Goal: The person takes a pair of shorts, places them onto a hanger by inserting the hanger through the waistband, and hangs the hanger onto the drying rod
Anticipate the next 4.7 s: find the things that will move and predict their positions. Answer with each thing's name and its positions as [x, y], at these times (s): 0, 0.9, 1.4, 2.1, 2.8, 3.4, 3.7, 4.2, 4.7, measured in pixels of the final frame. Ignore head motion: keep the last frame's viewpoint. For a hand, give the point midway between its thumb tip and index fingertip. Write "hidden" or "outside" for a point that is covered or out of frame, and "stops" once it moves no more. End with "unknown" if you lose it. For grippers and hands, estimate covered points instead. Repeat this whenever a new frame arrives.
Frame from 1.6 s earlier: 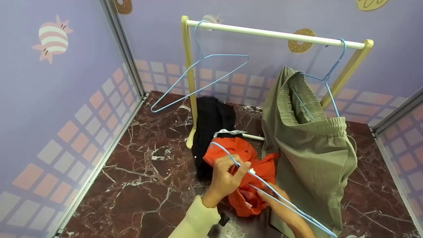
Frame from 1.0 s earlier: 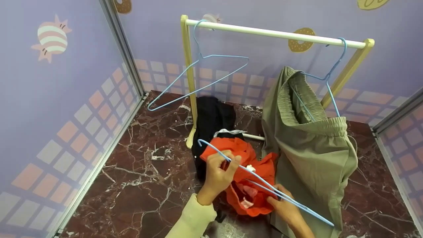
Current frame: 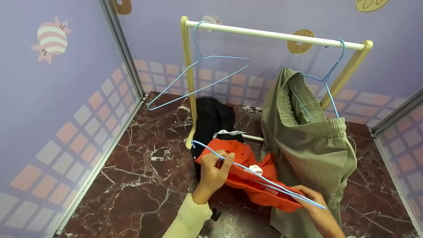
orange shorts: [247, 177] [250, 181] [249, 180] [245, 184] [242, 185] [242, 186] [244, 187] [245, 189] [246, 191]
light blue wire hanger: [255, 177] [252, 174] [248, 173] [244, 171] [240, 167] [240, 168] [240, 169] [245, 172] [247, 173]
left hand: [228, 158] [229, 162] [232, 161] [235, 165] [233, 160] [234, 162] [235, 164] [241, 167] [242, 169]
right hand: [287, 189] [303, 183] [303, 182] [296, 177] [295, 177] [280, 184] [275, 183] [260, 179] [258, 179]

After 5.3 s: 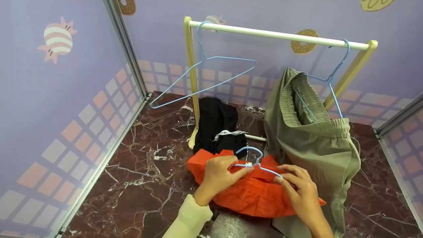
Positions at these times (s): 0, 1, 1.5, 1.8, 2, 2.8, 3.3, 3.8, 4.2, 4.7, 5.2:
orange shorts: [251, 188] [250, 187] [251, 187] [251, 188] [250, 188] [253, 197] [259, 192] [272, 182] [281, 170] [290, 152] [292, 142]
light blue wire hanger: [256, 170] [257, 167] [256, 167] [256, 166] [258, 168] [259, 173] [269, 167] [287, 156] [302, 145] [321, 129] [322, 119]
left hand: [239, 168] [233, 163] [232, 162] [232, 162] [232, 164] [235, 167] [239, 155] [232, 144] [228, 146] [226, 152] [219, 156]
right hand: [273, 176] [281, 178] [293, 178] [290, 184] [286, 191] [291, 206] [302, 207] [314, 204] [317, 194] [321, 182] [318, 174]

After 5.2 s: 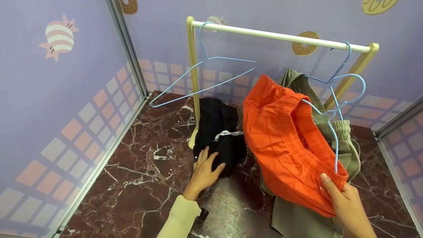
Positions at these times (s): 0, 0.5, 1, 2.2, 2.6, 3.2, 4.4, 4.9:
orange shorts: [292, 143] [290, 135] [284, 126] [277, 111] [272, 108] [267, 112] stops
light blue wire hanger: [323, 121] [318, 111] [309, 100] [297, 83] [291, 79] [282, 81] stops
black shorts with white drawstring: [219, 136] [219, 136] [219, 136] [215, 141] [213, 142] [212, 143] stops
left hand: [219, 156] [211, 163] [206, 163] [202, 163] [203, 165] [205, 168] [208, 166] [210, 165]
right hand: [318, 175] [312, 165] [303, 153] [292, 131] [287, 125] [282, 123] [284, 130] [302, 128]

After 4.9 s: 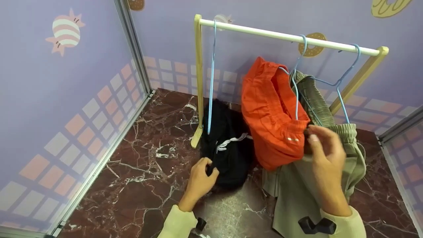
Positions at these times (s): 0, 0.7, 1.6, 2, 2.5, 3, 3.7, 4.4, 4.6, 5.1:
black shorts with white drawstring: [226, 145] [229, 147] [230, 147] [231, 147] [230, 148] [231, 149] [231, 154] [233, 158] stops
left hand: [213, 164] [222, 164] [238, 165] [243, 168] [245, 169] [241, 167] [233, 165] [224, 164] stops
right hand: [308, 130] [265, 150] [240, 160] [242, 161] [245, 165] [249, 166] [256, 163] [262, 160] [266, 159] [272, 157]

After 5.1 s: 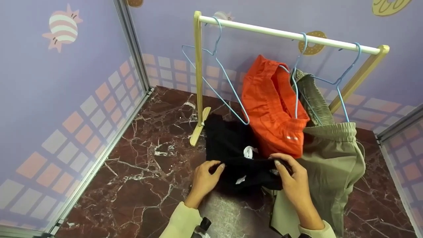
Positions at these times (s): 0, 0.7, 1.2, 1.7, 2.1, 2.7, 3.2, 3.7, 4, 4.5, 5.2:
black shorts with white drawstring: [235, 156] [234, 159] [233, 165] [233, 167] [235, 169] stops
right hand: [271, 156] [269, 159] [269, 161] [266, 165] [259, 167] [251, 149] [245, 135] [238, 124] [236, 121] [232, 113] [226, 106]

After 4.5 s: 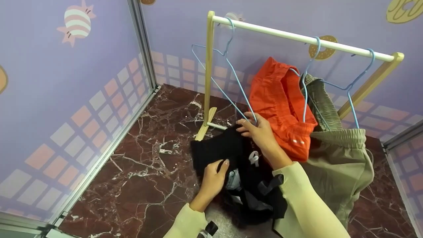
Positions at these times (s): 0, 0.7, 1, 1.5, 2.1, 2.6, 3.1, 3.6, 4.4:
light blue wire hanger: [223, 74] [224, 75] [226, 74] [227, 73] [236, 67] [243, 70] [243, 78] [247, 90] [252, 103]
left hand: [224, 163] [224, 164] [223, 164] [224, 164] [224, 164] [225, 163] [226, 160] [225, 154] [220, 145]
right hand: [240, 114] [234, 107] [238, 105] [240, 104] [249, 103] [254, 109] [257, 120] [259, 131] [268, 145]

